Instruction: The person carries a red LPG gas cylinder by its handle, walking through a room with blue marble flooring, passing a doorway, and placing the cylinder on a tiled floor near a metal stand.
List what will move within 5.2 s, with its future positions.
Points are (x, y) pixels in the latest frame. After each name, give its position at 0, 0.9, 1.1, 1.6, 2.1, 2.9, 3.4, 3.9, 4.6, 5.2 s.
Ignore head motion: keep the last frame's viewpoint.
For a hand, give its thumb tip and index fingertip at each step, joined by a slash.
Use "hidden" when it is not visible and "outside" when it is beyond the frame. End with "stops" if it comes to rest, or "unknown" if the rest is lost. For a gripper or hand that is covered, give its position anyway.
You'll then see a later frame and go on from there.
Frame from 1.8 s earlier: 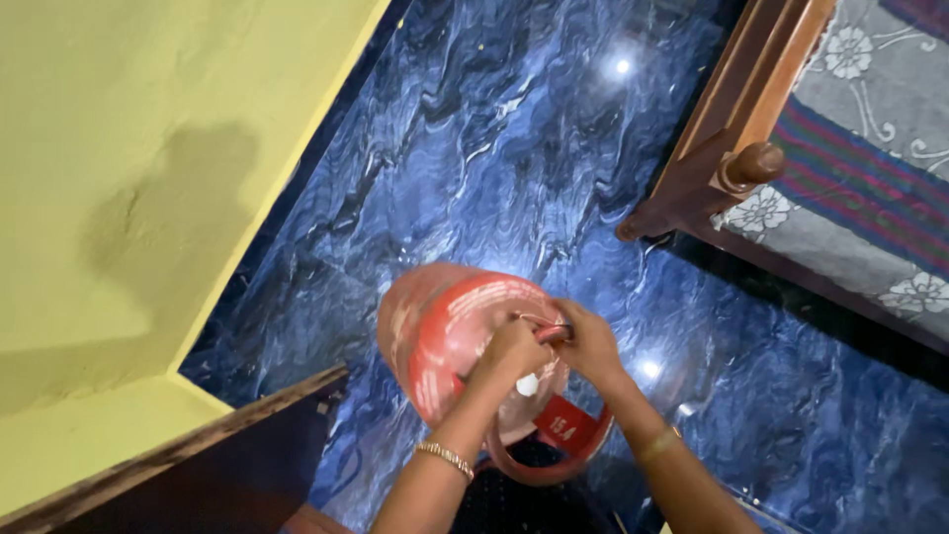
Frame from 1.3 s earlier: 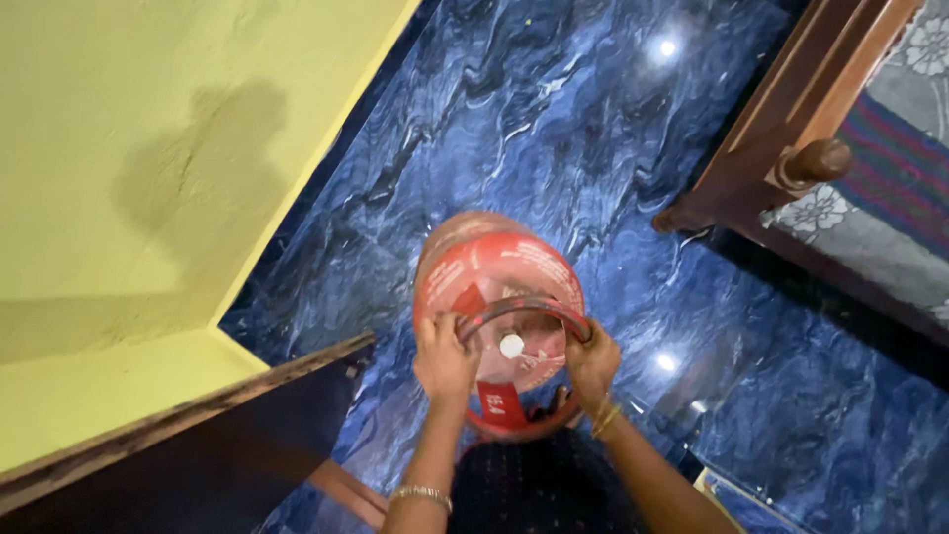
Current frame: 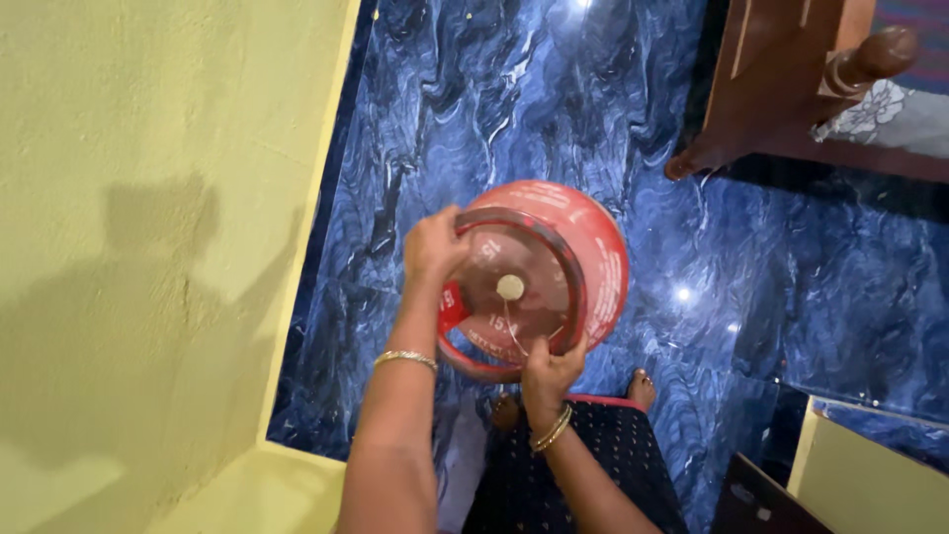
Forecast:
red LPG gas cylinder: (534, 277) (503, 218) (527, 197) (534, 174) (527, 125) (535, 67) (549, 35) outside outside outside
left hand: (472, 234)/(459, 223) (473, 287)/(471, 295) (518, 265)/(518, 269) (525, 235)/(525, 237) (532, 165)/(528, 162) (555, 50)/(531, 56) outside (565, 32)/(532, 38) outside outside
right hand: (542, 340)/(565, 321) (537, 183)/(515, 162) (550, 145)/(536, 130) (540, 116)/(534, 93) (536, 59)/(534, 43) (630, 14)/(640, 0) outside outside outside (582, 27)/(584, 41)

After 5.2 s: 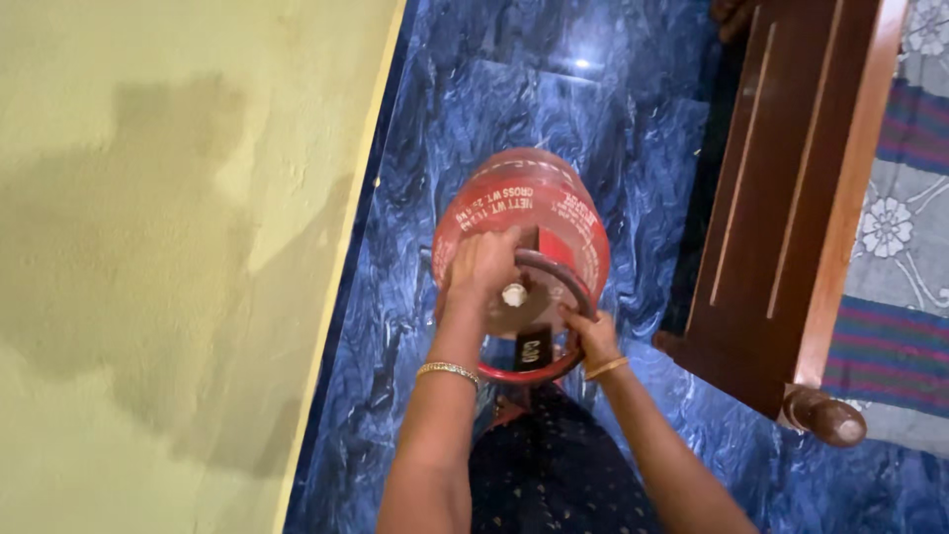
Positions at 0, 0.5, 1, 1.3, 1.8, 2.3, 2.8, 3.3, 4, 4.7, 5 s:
red LPG gas cylinder: (520, 249) (500, 215) (476, 167) (477, 139) (494, 97) (545, 79) (547, 65) (565, 25) outside outside outside
left hand: (510, 264)/(513, 244) (465, 202)/(458, 179) (417, 152)/(408, 143) (400, 158)/(399, 150) (470, 145)/(463, 143) (536, 136)/(529, 140) (559, 108)/(546, 108) (593, 44)/(582, 49) outside outside outside
right hand: (562, 311)/(565, 318) (474, 280)/(473, 294) (456, 224)/(458, 223) (465, 185)/(473, 175) (514, 76)/(524, 73) (569, 49)/(572, 45) (582, 25)/(581, 20) outside (715, 1)/(720, 4) outside outside

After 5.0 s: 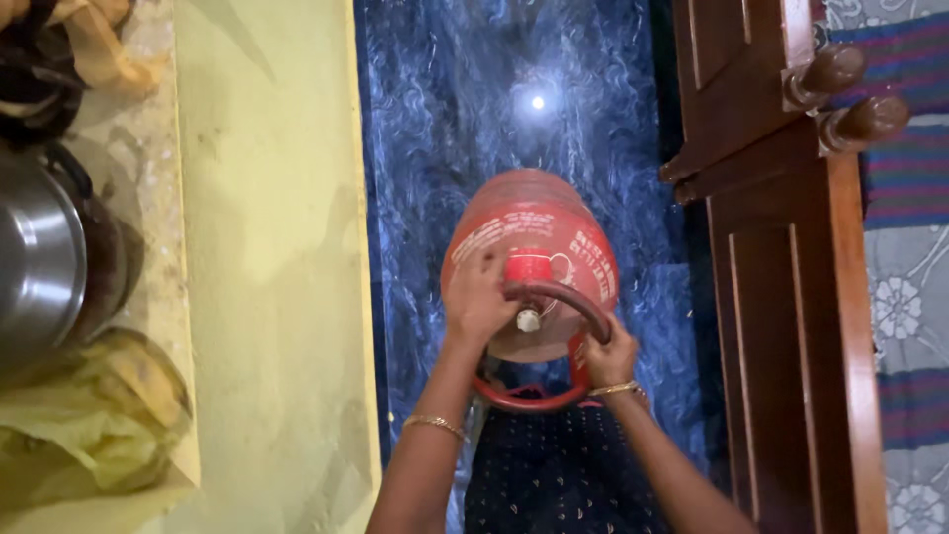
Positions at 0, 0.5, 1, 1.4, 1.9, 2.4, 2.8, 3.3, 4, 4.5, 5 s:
red LPG gas cylinder: (529, 270) (496, 249) (488, 217) (498, 200) (499, 185) (495, 159) (491, 119) (508, 83) (501, 63) (445, 22) outside
left hand: (523, 293)/(510, 252) (461, 219)/(450, 212) (425, 218)/(415, 221) (469, 243)/(461, 253) (519, 231)/(519, 242) (516, 190)/(520, 198) (516, 141)/(511, 150) (564, 20)/(555, 28) (575, 45)/(579, 45) outside outside
right hand: (589, 327)/(589, 315) (513, 293)/(523, 290) (513, 228)/(516, 218) (534, 172)/(524, 162) (518, 140)/(522, 126) (494, 108)/(494, 95) (518, 57)/(520, 46) (621, 34)/(628, 36) (598, 134)/(600, 151) (452, 116)/(453, 123) (482, 61)/(472, 59)

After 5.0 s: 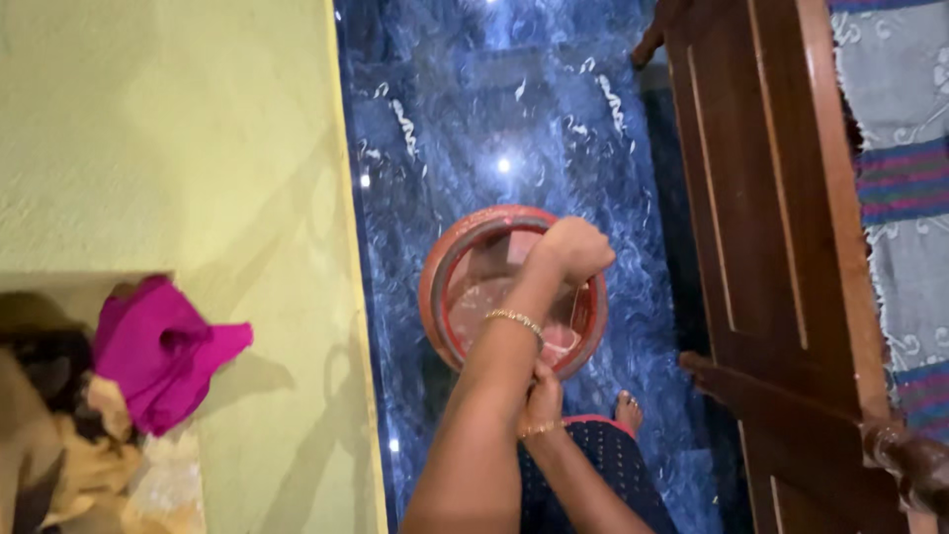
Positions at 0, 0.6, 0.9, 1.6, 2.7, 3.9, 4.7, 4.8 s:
red LPG gas cylinder: (513, 292) (517, 294) (513, 295) (530, 291) (587, 208) (502, 115) (462, 60) (471, 54)
left hand: (576, 274)/(582, 268) (501, 286)/(473, 251) (464, 323)/(436, 318) (482, 330)/(473, 338) (698, 211)/(670, 182) (491, 90)/(475, 68) (424, 73)/(413, 85) (441, 66)/(431, 82)
right hand: (528, 359)/(517, 359) (547, 354)/(568, 343) (542, 249)/(552, 219) (543, 239)/(550, 227) (693, 306)/(697, 316) (499, 243)/(491, 253) (520, 18)/(536, 29) (527, 6)/(543, 16)

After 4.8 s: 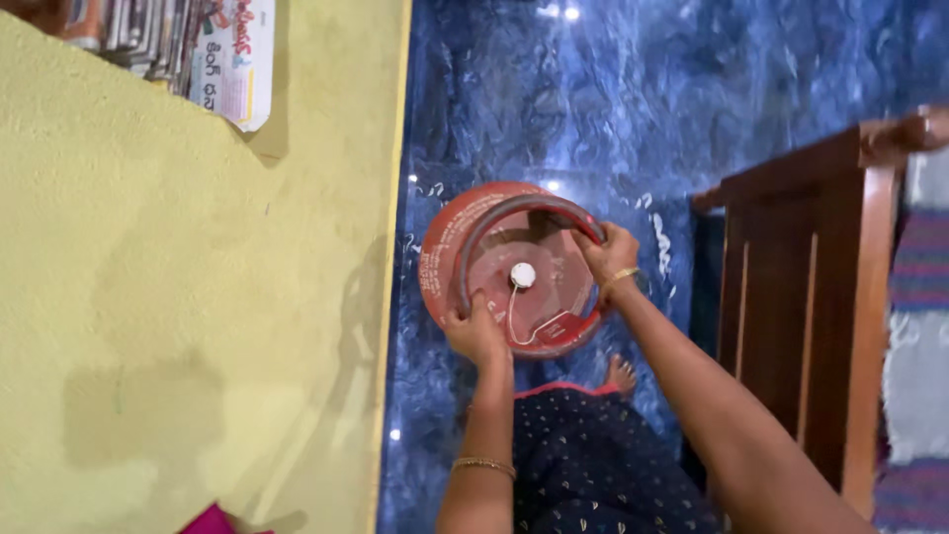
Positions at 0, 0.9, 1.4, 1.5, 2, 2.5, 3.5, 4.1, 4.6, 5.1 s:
red LPG gas cylinder: (512, 270) (575, 230) (591, 190) (600, 178) (603, 145) (637, 130) outside outside outside outside
left hand: (479, 291)/(469, 294) (643, 257)/(625, 223) (655, 212)/(661, 187) (622, 202)/(628, 167) (595, 101)/(604, 75) (692, 77)/(694, 62) outside (599, 114)/(585, 113) (695, 104)/(682, 123) (719, 68)/(695, 64)
right hand: (575, 230)/(590, 234) (669, 246)/(687, 210) (683, 251)/(690, 261) (677, 257)/(680, 269) (602, 235)/(596, 243) (625, 215)/(624, 219) outside outside outside outside

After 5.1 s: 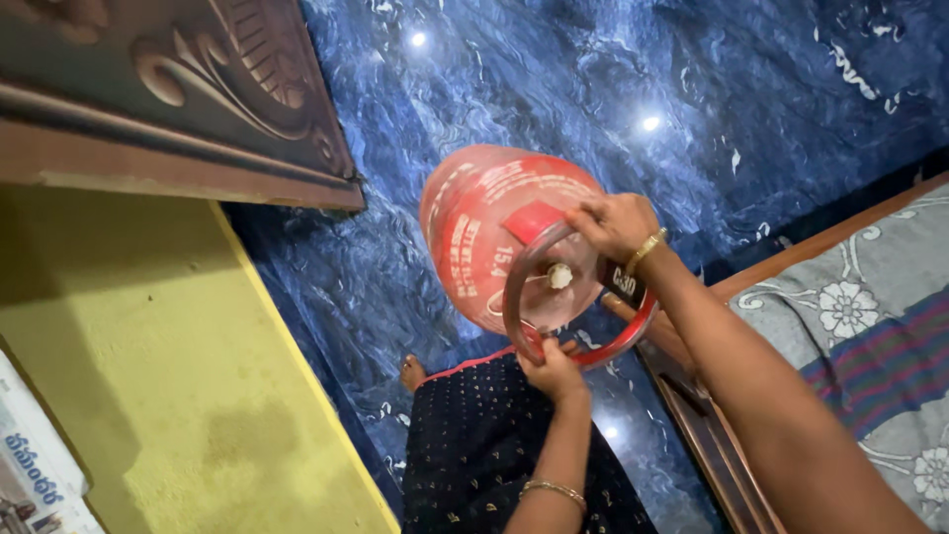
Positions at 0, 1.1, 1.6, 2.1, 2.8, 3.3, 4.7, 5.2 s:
red LPG gas cylinder: (517, 242) (589, 201) (556, 114) (540, 52) outside outside outside outside
left hand: (550, 338)/(529, 328) (575, 158)/(578, 145) (509, 34)/(509, 24) (436, 22)/(431, 12) outside outside outside outside
right hand: (568, 217)/(578, 219) (604, 313)/(563, 301) (568, 176)/(532, 177) (491, 32)/(489, 51) outside outside outside outside

